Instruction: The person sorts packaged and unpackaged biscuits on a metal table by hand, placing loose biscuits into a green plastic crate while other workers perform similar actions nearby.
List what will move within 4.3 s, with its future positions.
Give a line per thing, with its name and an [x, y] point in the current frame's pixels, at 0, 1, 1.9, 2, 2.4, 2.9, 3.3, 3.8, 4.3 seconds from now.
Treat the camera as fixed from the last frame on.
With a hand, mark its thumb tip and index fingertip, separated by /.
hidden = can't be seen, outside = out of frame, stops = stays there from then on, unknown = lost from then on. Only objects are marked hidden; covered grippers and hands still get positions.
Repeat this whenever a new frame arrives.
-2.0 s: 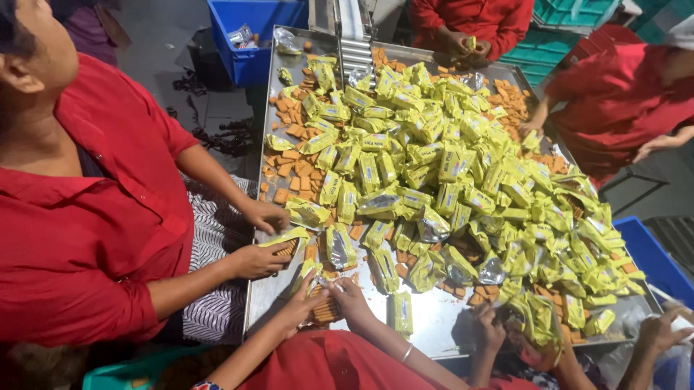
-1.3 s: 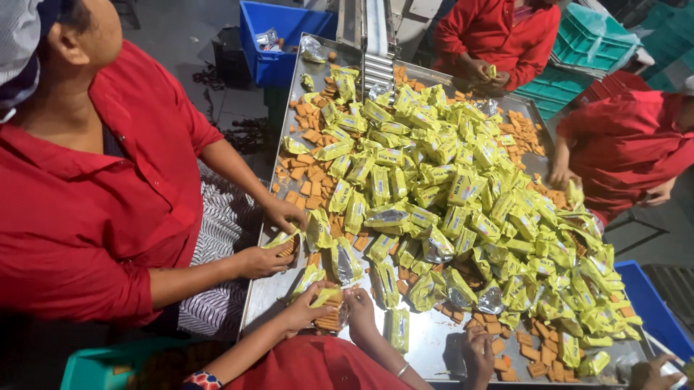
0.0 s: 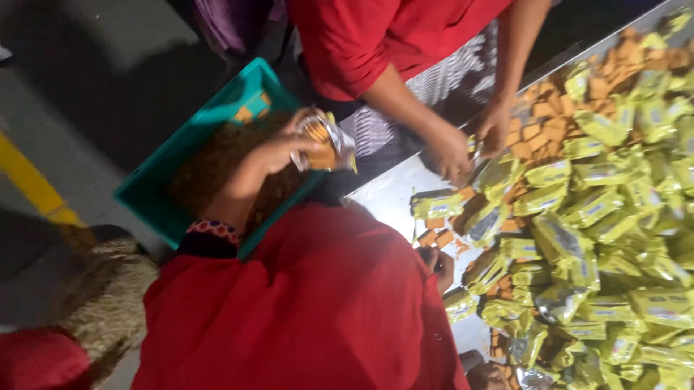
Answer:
yellow foil-lined biscuit packet: [323, 143] [254, 115] [289, 137] [301, 134] [357, 140] [409, 171] [447, 227] [427, 268] [427, 268]
yellow foil-lined biscuit packet: [438, 205] [438, 205] [438, 205] [438, 205] [438, 205] [419, 210] [456, 229] [456, 228] [451, 227]
left hand: [317, 145]/[320, 112] [258, 133]/[248, 109] [273, 120]/[272, 112] [281, 122]/[281, 112] [332, 128]/[334, 117] [383, 158]/[388, 149] [407, 209]/[442, 198] [443, 251]/[469, 217] [437, 254]/[472, 217]
right hand: [432, 251]/[432, 252] [496, 313]/[512, 310] outside [644, 387]/[644, 383] [514, 344]/[572, 339] [537, 335]/[562, 333] [444, 240]/[478, 232] [442, 243]/[471, 237] [447, 245]/[457, 235]

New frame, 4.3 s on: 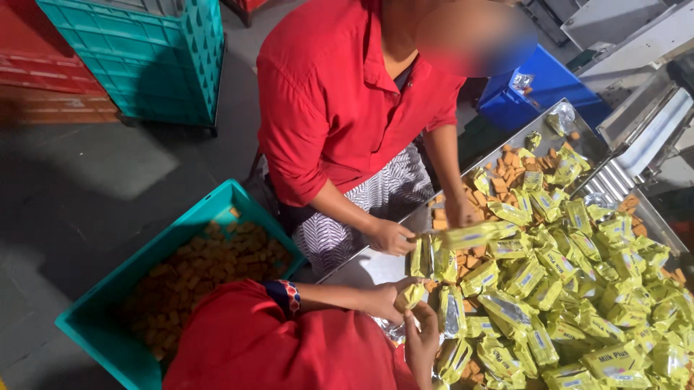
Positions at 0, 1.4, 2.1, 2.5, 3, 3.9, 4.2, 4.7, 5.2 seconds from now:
yellow foil-lined biscuit packet: [410, 296] [410, 305] [412, 311] [417, 316] [414, 311] [415, 305] [422, 305] [419, 302] [403, 331]
left hand: [403, 322]/[425, 282] [400, 316]/[415, 306] [408, 318]/[424, 312] [401, 314]/[423, 311] [413, 320]/[426, 310] [412, 300]/[425, 299] [410, 307]/[423, 294] [407, 312]/[423, 283] [411, 323]/[439, 301]
right hand: [410, 314]/[417, 304] [414, 321]/[415, 325] [421, 321]/[420, 315] [434, 324]/[435, 320] [423, 326]/[424, 321] [405, 320]/[428, 301] [416, 317]/[433, 307] [413, 314]/[432, 304] [432, 320]/[425, 313]

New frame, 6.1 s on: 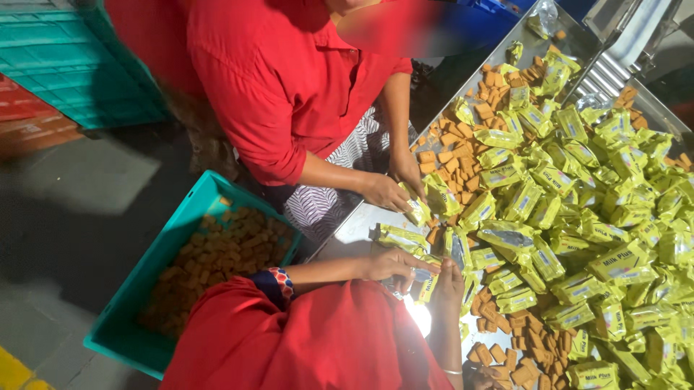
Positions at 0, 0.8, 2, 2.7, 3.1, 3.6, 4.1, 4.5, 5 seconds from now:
yellow foil-lined biscuit packet: [427, 282] [421, 267] [408, 250] [418, 253] [412, 254] [402, 250] [405, 259] stops
left hand: [410, 275]/[436, 270] [400, 257]/[405, 260] [395, 258]/[402, 230] [408, 259]/[415, 248] [399, 261]/[410, 248] [401, 273]/[407, 253] [399, 260]/[405, 263] [395, 257]/[395, 263] [402, 276]/[398, 281]
right hand: [449, 263]/[439, 261] [444, 255]/[433, 248] [420, 260]/[421, 250] [410, 255]/[431, 240] [430, 256]/[422, 251] [420, 251]/[420, 246] [436, 251]/[417, 246] [438, 249]/[406, 242] [402, 249]/[416, 242]

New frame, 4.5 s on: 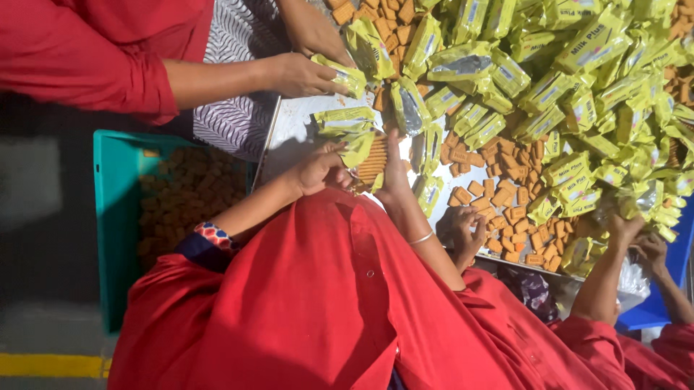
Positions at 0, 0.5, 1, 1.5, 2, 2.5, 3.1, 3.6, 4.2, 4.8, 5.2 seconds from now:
yellow foil-lined biscuit packet: [363, 153] [371, 152] [362, 141] [251, 162] [172, 178] [178, 174] [214, 139] [339, 151] stops
yellow foil-lined biscuit packet: [426, 148] [426, 148] [426, 148] [426, 148] [426, 148] [426, 148] [426, 148] [426, 148] [421, 122] [423, 133] [421, 122]
left hand: [351, 163]/[352, 170] [370, 176]/[368, 181] [351, 158]/[360, 148] [227, 171]/[237, 151] [173, 193]/[169, 191] [172, 186]/[169, 190] [202, 146]/[195, 147] [312, 160]/[308, 147] [285, 156]/[281, 135] [289, 155]/[285, 142] [293, 157]/[290, 146]
right hand: [395, 133]/[358, 139] [358, 148]/[372, 132] [386, 126]/[379, 128] [282, 162]/[271, 129] [285, 148]/[277, 130] [296, 143]/[287, 131] [301, 157]/[291, 145] [362, 165]/[364, 149] [411, 145]/[419, 126] [414, 148]/[426, 135] [414, 136]/[427, 122]

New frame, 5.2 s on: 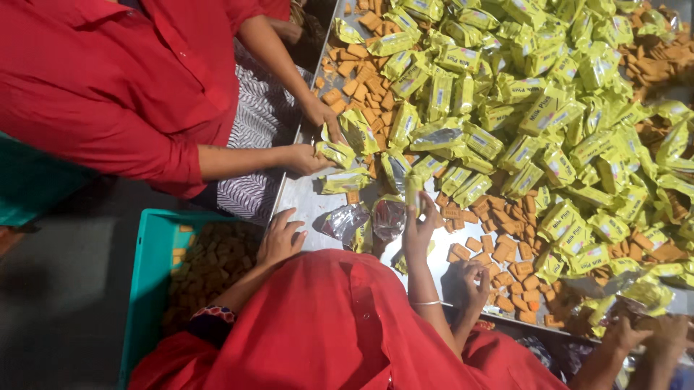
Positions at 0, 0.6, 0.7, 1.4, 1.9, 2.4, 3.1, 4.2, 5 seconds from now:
yellow foil-lined biscuit packet: [413, 195] [350, 214] [345, 217] [337, 219] [343, 221] [354, 219] [353, 227] [349, 214] [365, 217]
left hand: [305, 234]/[302, 225] [333, 222]/[331, 201] [342, 222]/[329, 201] [347, 231]/[333, 203] [353, 232]/[339, 196] [360, 235]/[344, 195] [343, 231]/[350, 193] [350, 230]/[348, 213] [337, 240]/[347, 226]
right hand: [410, 207]/[420, 194] [358, 227]/[362, 205] [351, 236]/[353, 209] [353, 233]/[353, 210] [354, 241]/[355, 208] [359, 237]/[365, 205] [353, 247]/[353, 211] [354, 231]/[357, 201] [360, 227]/[370, 204]

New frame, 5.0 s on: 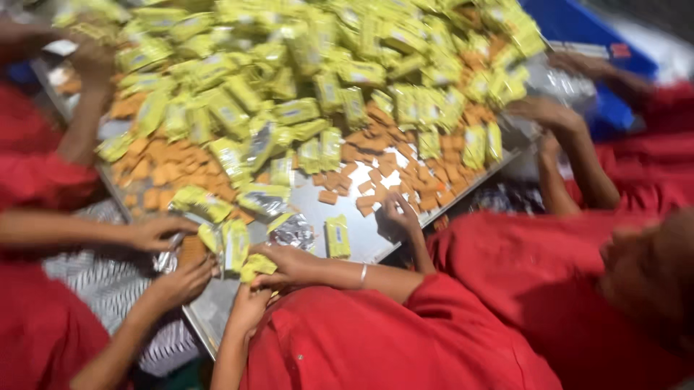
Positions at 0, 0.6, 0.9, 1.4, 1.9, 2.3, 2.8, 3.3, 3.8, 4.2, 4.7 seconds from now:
yellow foil-lined biscuit packet: [257, 266] [258, 269] [261, 271] [290, 247] [290, 243] [291, 228] [273, 244] [254, 254] [240, 301] outside outside
left hand: [270, 289]/[268, 270] [255, 293]/[241, 259] [244, 284]/[245, 262] [273, 261]/[262, 238] [303, 255]/[291, 235] [298, 250]/[276, 226] [285, 245]/[251, 235] [270, 252]/[245, 242] [238, 298]/[218, 287] outside/[217, 389] outside
right hand: [257, 284]/[248, 255] [255, 271]/[250, 250] [261, 274]/[257, 246] [284, 219]/[279, 238] [286, 221]/[277, 228] [291, 205]/[280, 210] [285, 234]/[273, 219] [280, 255]/[259, 236] [291, 253]/[277, 243] [290, 252]/[283, 245] [287, 266]/[282, 262]

